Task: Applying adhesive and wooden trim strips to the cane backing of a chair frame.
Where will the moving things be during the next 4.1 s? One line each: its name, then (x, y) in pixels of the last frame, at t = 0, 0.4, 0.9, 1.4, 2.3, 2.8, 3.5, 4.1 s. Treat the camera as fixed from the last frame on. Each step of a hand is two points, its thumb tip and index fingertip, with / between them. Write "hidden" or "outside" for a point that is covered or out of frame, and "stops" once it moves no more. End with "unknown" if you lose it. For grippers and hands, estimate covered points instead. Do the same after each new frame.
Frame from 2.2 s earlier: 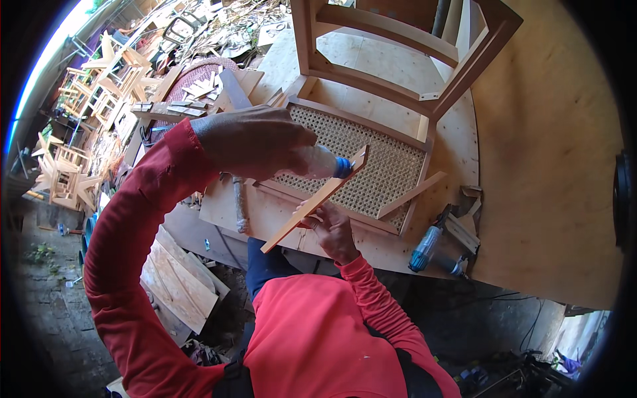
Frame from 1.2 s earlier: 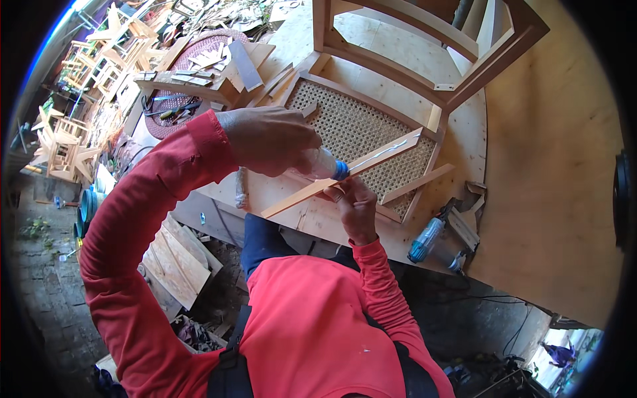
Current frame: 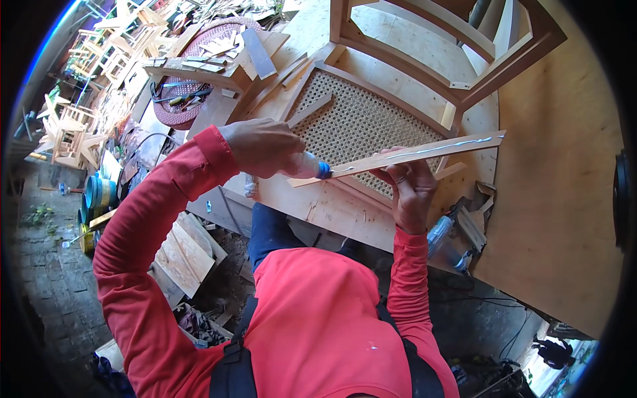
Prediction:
plastic glue bottle with blue cap: (302, 165) (290, 169) (280, 171) (285, 170) (280, 171) (298, 155) (338, 150) (295, 160)
long mitered wooden trim strip: (398, 157) (404, 156) (411, 155) (412, 155) (410, 159) (404, 156) stops
left hand: (277, 162)/(284, 156) (269, 167)/(278, 162) (262, 170)/(265, 166) (266, 168)/(270, 163) (260, 169)/(262, 165) (282, 160)/(278, 146) (319, 154)/(335, 135) (276, 159)/(282, 146)
right hand: (392, 166)/(398, 148) (401, 164)/(404, 145) (415, 162)/(420, 145) (414, 162)/(418, 145) (418, 166)/(423, 149) (406, 163)/(411, 146) (387, 166)/(395, 146) (400, 165)/(406, 147)

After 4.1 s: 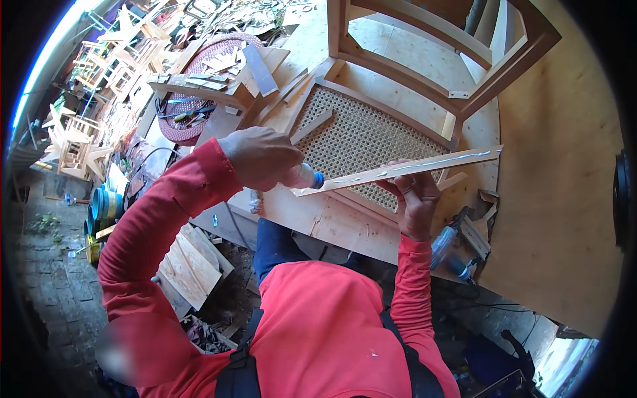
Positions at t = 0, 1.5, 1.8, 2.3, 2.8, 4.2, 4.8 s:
plastic glue bottle with blue cap: (298, 176) (358, 152) (389, 153) (373, 151) (246, 108) (236, 175) (238, 175)
long mitered wooden trim strip: (400, 169) (378, 173) (377, 174) (380, 174) (445, 89) (376, 113) (383, 116)
left hand: (279, 175)/(285, 163) (330, 159)/(339, 138) (352, 151)/(375, 134) (342, 157)/(348, 140) (237, 122)/(231, 114) (230, 174)/(235, 170) (233, 170)/(237, 169)
right hand: (400, 178)/(405, 159) (367, 186)/(371, 172) (365, 187)/(370, 173) (368, 190)/(372, 171) (420, 135)/(426, 110) (375, 119)/(371, 109) (376, 119)/(376, 115)

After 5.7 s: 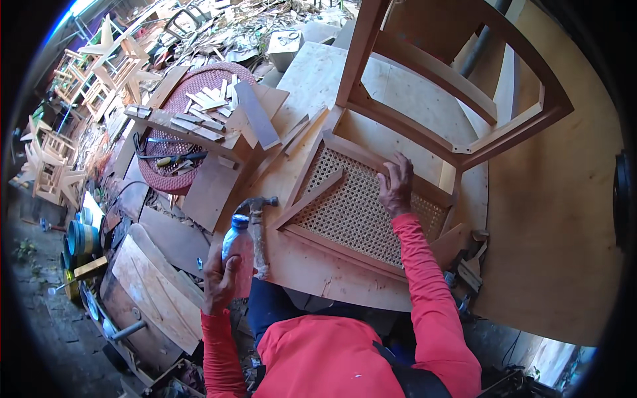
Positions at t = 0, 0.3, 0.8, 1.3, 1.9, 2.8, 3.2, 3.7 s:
plastic glue bottle with blue cap: (238, 251) (238, 249) (235, 255) (237, 239) (284, 245) (297, 253) (299, 250) (302, 259)
short mitered wooden trim strip: (309, 199) (309, 199) (310, 198) (307, 197) (310, 254) (307, 263) (307, 263) (312, 262)
left hand: (236, 255)/(239, 249) (236, 256)/(236, 250) (234, 262)/(235, 257) (236, 245)/(236, 238) (277, 265)/(275, 246) (288, 268)/(290, 246) (290, 266)/(286, 245) (289, 269)/(289, 254)
right hand: (385, 171)/(387, 164) (323, 197)/(313, 189) (309, 198)/(319, 207) (311, 189)/(314, 197) (307, 264)/(300, 256) (305, 272)/(306, 267) (305, 271)/(309, 266) (310, 269)/(306, 263)

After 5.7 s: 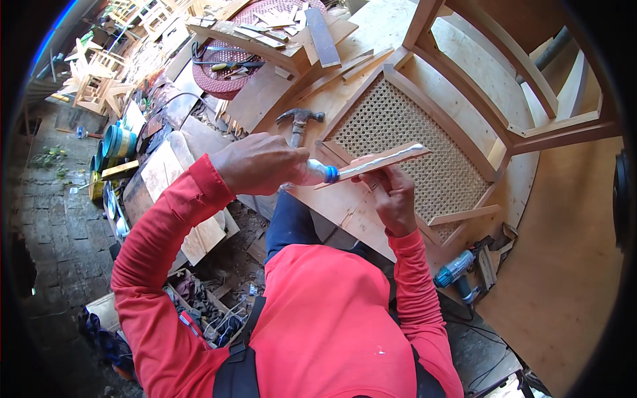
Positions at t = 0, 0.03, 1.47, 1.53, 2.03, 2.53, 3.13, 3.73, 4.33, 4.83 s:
plastic glue bottle with blue cap: (311, 173) (310, 173) (327, 159) (335, 159) (332, 134) (279, 139) (270, 139) (269, 153) (249, 140) (259, 114)
short mitered wooden trim strip: (372, 164) (373, 164) (389, 163) (390, 164) (394, 153) (360, 116) (358, 115) (360, 112) stops
left hand: (282, 176)/(292, 165) (281, 176)/(292, 165) (298, 161)/(305, 150) (310, 163)/(309, 151) (317, 152)/(319, 130) (272, 147)/(272, 140) (264, 149)/(263, 141) (262, 163)/(261, 152) (252, 145)/(254, 137) (263, 109)/(260, 108)
right hand: (364, 175)/(362, 159) (365, 175)/(362, 159) (386, 168)/(383, 157) (383, 170)/(381, 157) (390, 160)/(389, 155) (361, 110)/(365, 116) (356, 106)/(360, 116) (358, 104)/(363, 113) stops

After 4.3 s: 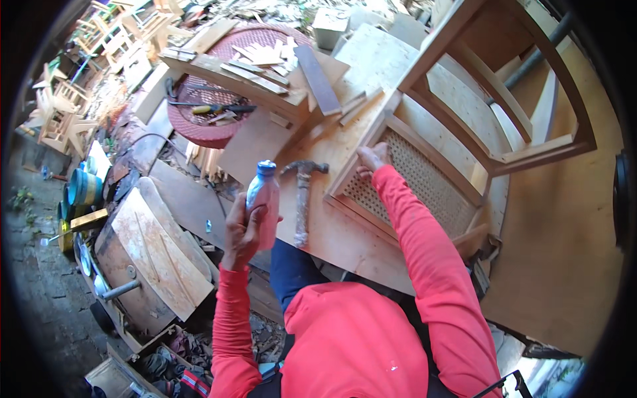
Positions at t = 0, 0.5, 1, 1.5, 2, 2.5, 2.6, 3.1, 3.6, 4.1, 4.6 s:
plastic glue bottle with blue cap: (263, 201) (264, 168) (273, 191) (278, 191) stops
long mitered wooden trim strip: (363, 223) (363, 223) (363, 223) (363, 223) (363, 223) (363, 223) (363, 223) (371, 234) stops
left hand: (267, 207)/(267, 197) (268, 163)/(263, 161) (272, 186)/(255, 183) (281, 189)/(261, 186) (373, 232)/(385, 222) (373, 231)/(389, 220) (376, 233)/(390, 224) (384, 246)/(392, 238) (383, 244)/(393, 236) (382, 245)/(393, 238) (376, 245)/(387, 235)

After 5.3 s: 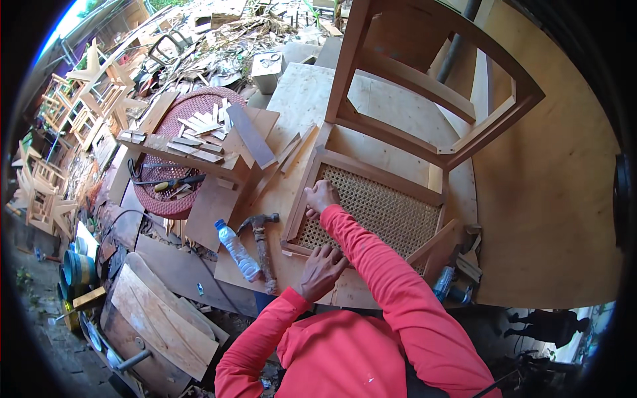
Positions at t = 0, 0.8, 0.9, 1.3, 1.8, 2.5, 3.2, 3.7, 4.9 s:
plastic glue bottle with blue cap: (238, 252) (238, 252) (238, 252) (238, 252) (238, 252) (238, 252) (238, 252) (238, 252) (338, 250)
long mitered wooden trim strip: (343, 266) (337, 262) (338, 264) (352, 259) (392, 268) (457, 304) (451, 307) (432, 286) (366, 273)
left hand: (337, 269)/(345, 259) (337, 270)/(345, 260) (337, 272)/(346, 262) (330, 265)/(340, 257) (331, 273)/(336, 268) (403, 245)/(409, 229) (392, 233)/(391, 217) (234, 239)/(219, 240) (342, 261)/(336, 237)
right hand: (305, 190)/(312, 196) (301, 196)/(310, 198) (302, 195)/(310, 197) (329, 181)/(335, 183) (362, 275)/(357, 272) (410, 296)/(405, 291) (405, 305)/(400, 302) (412, 278)/(413, 267) (329, 291)/(323, 283)

